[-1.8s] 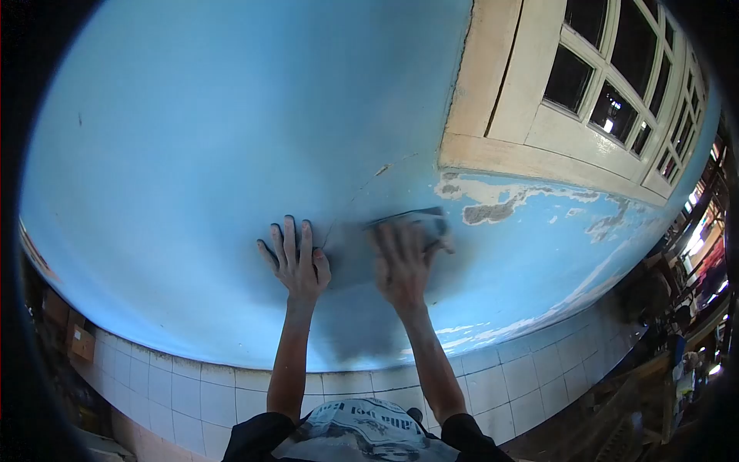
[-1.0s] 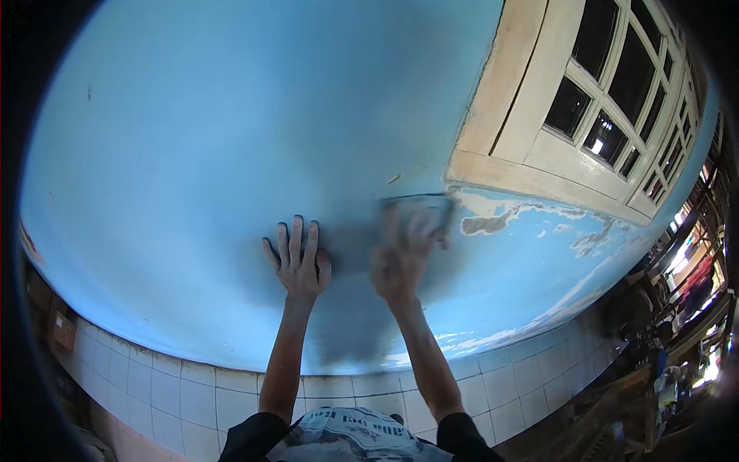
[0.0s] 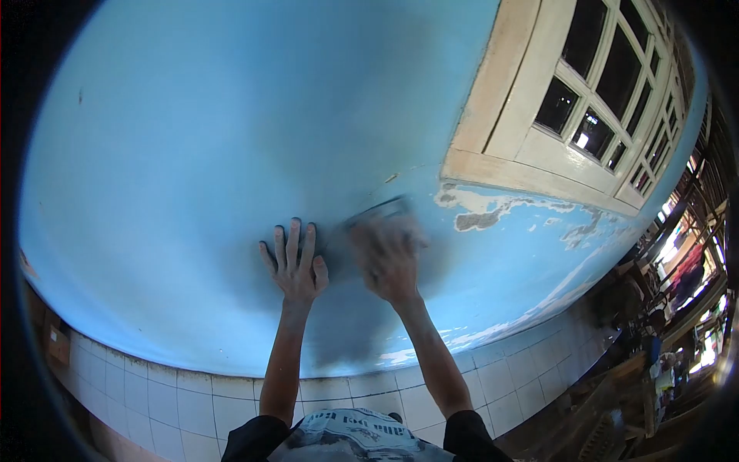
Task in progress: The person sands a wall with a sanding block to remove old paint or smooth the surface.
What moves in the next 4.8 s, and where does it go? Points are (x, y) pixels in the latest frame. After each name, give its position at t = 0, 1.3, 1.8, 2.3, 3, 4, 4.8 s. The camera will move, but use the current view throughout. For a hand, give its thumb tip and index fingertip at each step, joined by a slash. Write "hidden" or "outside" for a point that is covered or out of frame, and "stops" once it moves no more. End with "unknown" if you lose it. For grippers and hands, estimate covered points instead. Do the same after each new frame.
folded gray sandpaper: (381, 221) (396, 216) (429, 223) (495, 228) (452, 241) (435, 237) (491, 205)
left hand: (318, 258)/(308, 223) (315, 255)/(303, 223) (312, 253)/(301, 223) (360, 228)/(375, 197) (399, 229)/(414, 198) (412, 234)/(413, 201) (376, 236)/(368, 198)
right hand: (381, 246)/(387, 218) (374, 255)/(371, 233) (418, 251)/(417, 225) (476, 243)/(499, 228) (452, 260)/(453, 239) (443, 256)/(444, 235) (457, 238)/(459, 221)

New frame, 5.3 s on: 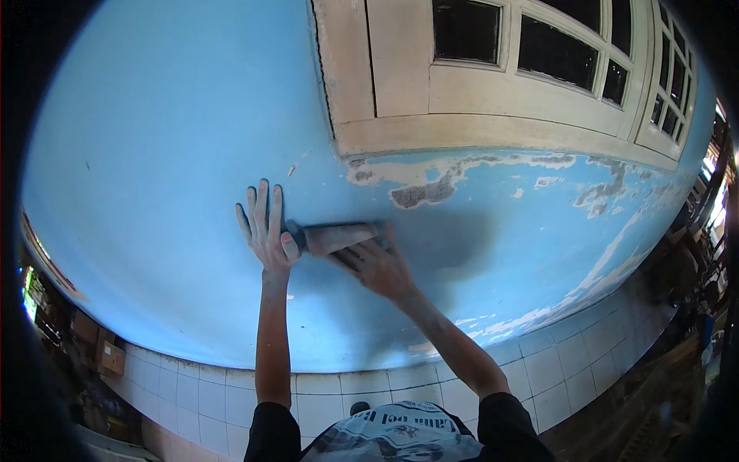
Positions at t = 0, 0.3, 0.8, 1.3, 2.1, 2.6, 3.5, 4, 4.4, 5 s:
folded gray sandpaper: (335, 239) (325, 236) (354, 195) (347, 215) (314, 221) (322, 216) (295, 217) (396, 191) (352, 205) (335, 175)
left hand: (287, 230)/(274, 187) (287, 235)/(276, 187) (289, 232)/(277, 189) (257, 209)/(259, 186) (249, 209)/(255, 182) (249, 209)/(256, 185) (241, 212)/(256, 184) (245, 210)/(257, 184) stops
right hand: (349, 267)/(338, 249) (340, 266)/(329, 247) (346, 241)/(343, 212) (342, 247)/(341, 224) (306, 246)/(289, 222) (300, 241)/(297, 214) (299, 239)/(282, 219) (351, 208)/(361, 185) (345, 226)/(347, 200) (325, 204)/(319, 176)

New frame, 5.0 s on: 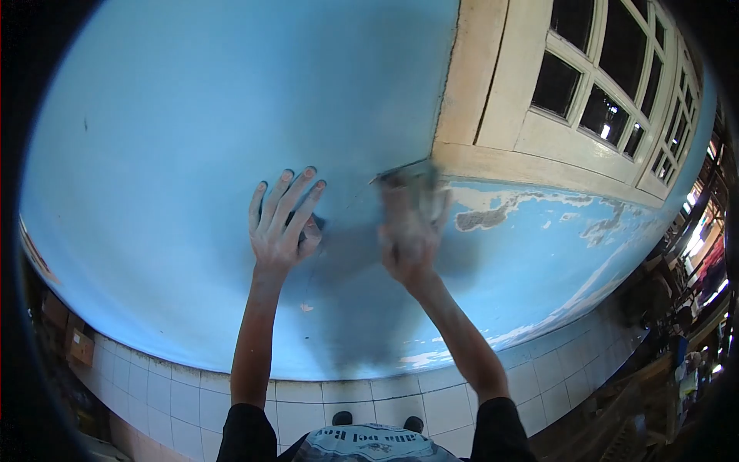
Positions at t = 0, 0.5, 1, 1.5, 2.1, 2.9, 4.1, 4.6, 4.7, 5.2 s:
folded gray sandpaper: (408, 189) (381, 206) (355, 234) (348, 233) (365, 217) (373, 206) (476, 229) (370, 248) (409, 238) (369, 227)
right hand: (389, 217)/(393, 189) (376, 241)/(356, 219) (366, 256)/(349, 227) (354, 263)/(334, 244) (363, 255)/(346, 230) (365, 242)/(355, 223) (442, 241)/(446, 220) (372, 265)/(367, 247) (395, 260)/(392, 238) (378, 254)/(357, 238)

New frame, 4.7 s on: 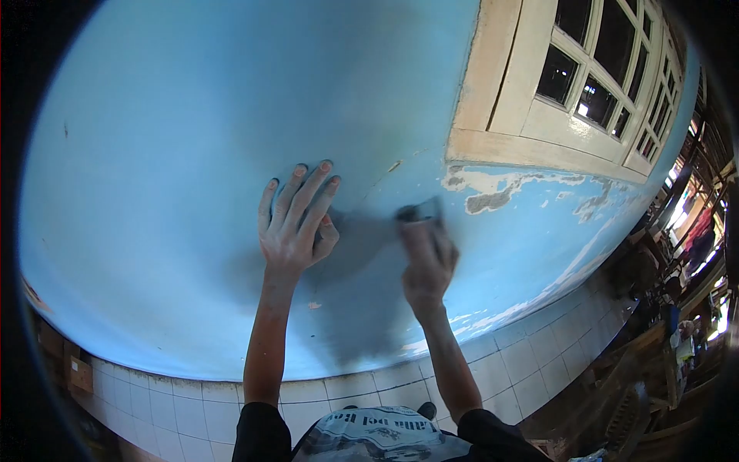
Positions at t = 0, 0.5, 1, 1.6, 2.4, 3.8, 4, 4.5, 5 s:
folded gray sandpaper: (420, 224) (383, 216) (412, 193) (387, 203) (379, 199) (433, 172) (432, 179) (494, 229) (537, 214)
left hand: (318, 211)/(333, 181) (321, 211)/(334, 184) (323, 212)/(333, 183) (317, 212)/(334, 185) (319, 213)/(335, 187) (318, 213)/(335, 189) (316, 213)/(333, 189) (319, 213)/(331, 188) (377, 246)/(376, 214)
right hand: (407, 247)/(405, 225) (393, 242)/(372, 228) (403, 217)/(398, 198) (396, 227)/(384, 210) (391, 216)/(379, 197) (402, 200)/(395, 177) (417, 201)/(408, 182) (468, 231)/(491, 215) (509, 216)/(525, 203)

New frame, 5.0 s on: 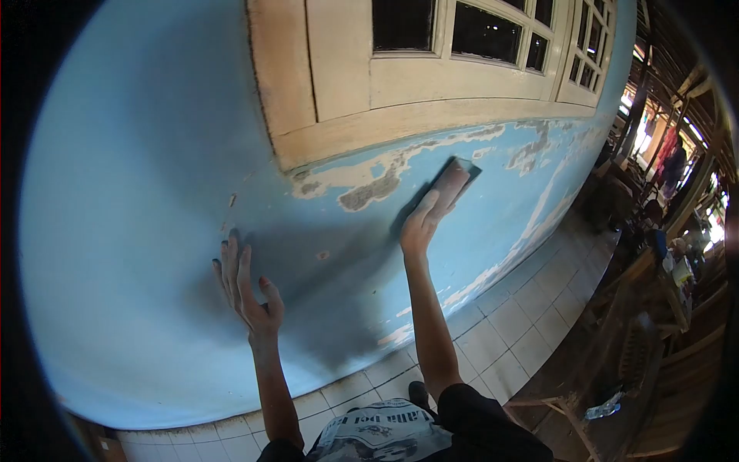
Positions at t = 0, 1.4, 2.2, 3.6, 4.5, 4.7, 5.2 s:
folded gray sandpaper: (453, 184) (422, 201) (412, 226) (450, 196) (518, 146) (492, 171) (527, 149)
left hand: (259, 276)/(246, 246) (321, 232)/(297, 203) (353, 224)/(342, 195) (353, 224)/(336, 197) stops
right hand: (417, 196)/(436, 175) (414, 215)/(413, 194) (388, 255)/(383, 226) (418, 218)/(432, 187) (493, 150)/(515, 137) (460, 179)/(489, 155) (506, 146)/(526, 136)

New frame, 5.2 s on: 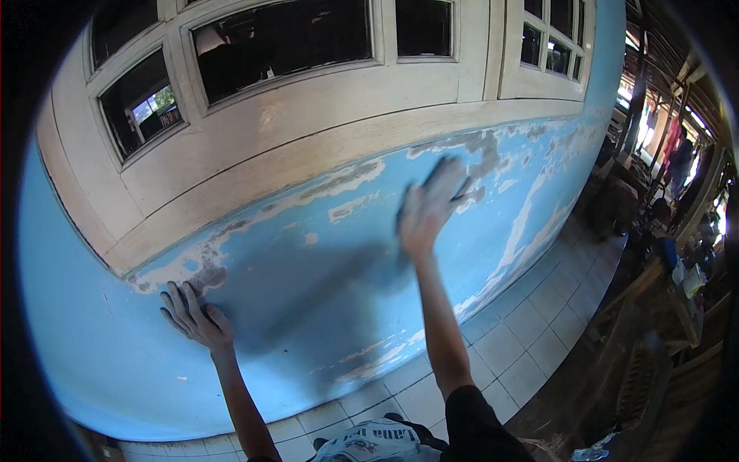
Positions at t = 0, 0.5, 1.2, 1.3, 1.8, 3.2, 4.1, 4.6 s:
folded gray sandpaper: (447, 181) (482, 160) (463, 172) (484, 163) (462, 163) (407, 167) (307, 291) (286, 307)
left hand: (205, 305)/(182, 282) (205, 305)/(183, 282) (205, 305)/(182, 282) (204, 306)/(184, 281) (205, 306)/(183, 282) (206, 306)/(185, 284) (207, 309)/(191, 284) (174, 318)/(155, 293)
right hand: (408, 184)/(447, 160) (459, 148)/(491, 140) (439, 170)/(474, 150) (477, 146)/(502, 144) (422, 156)/(472, 143) (345, 179)/(397, 136) (276, 318)/(274, 291) (261, 332)/(250, 310)

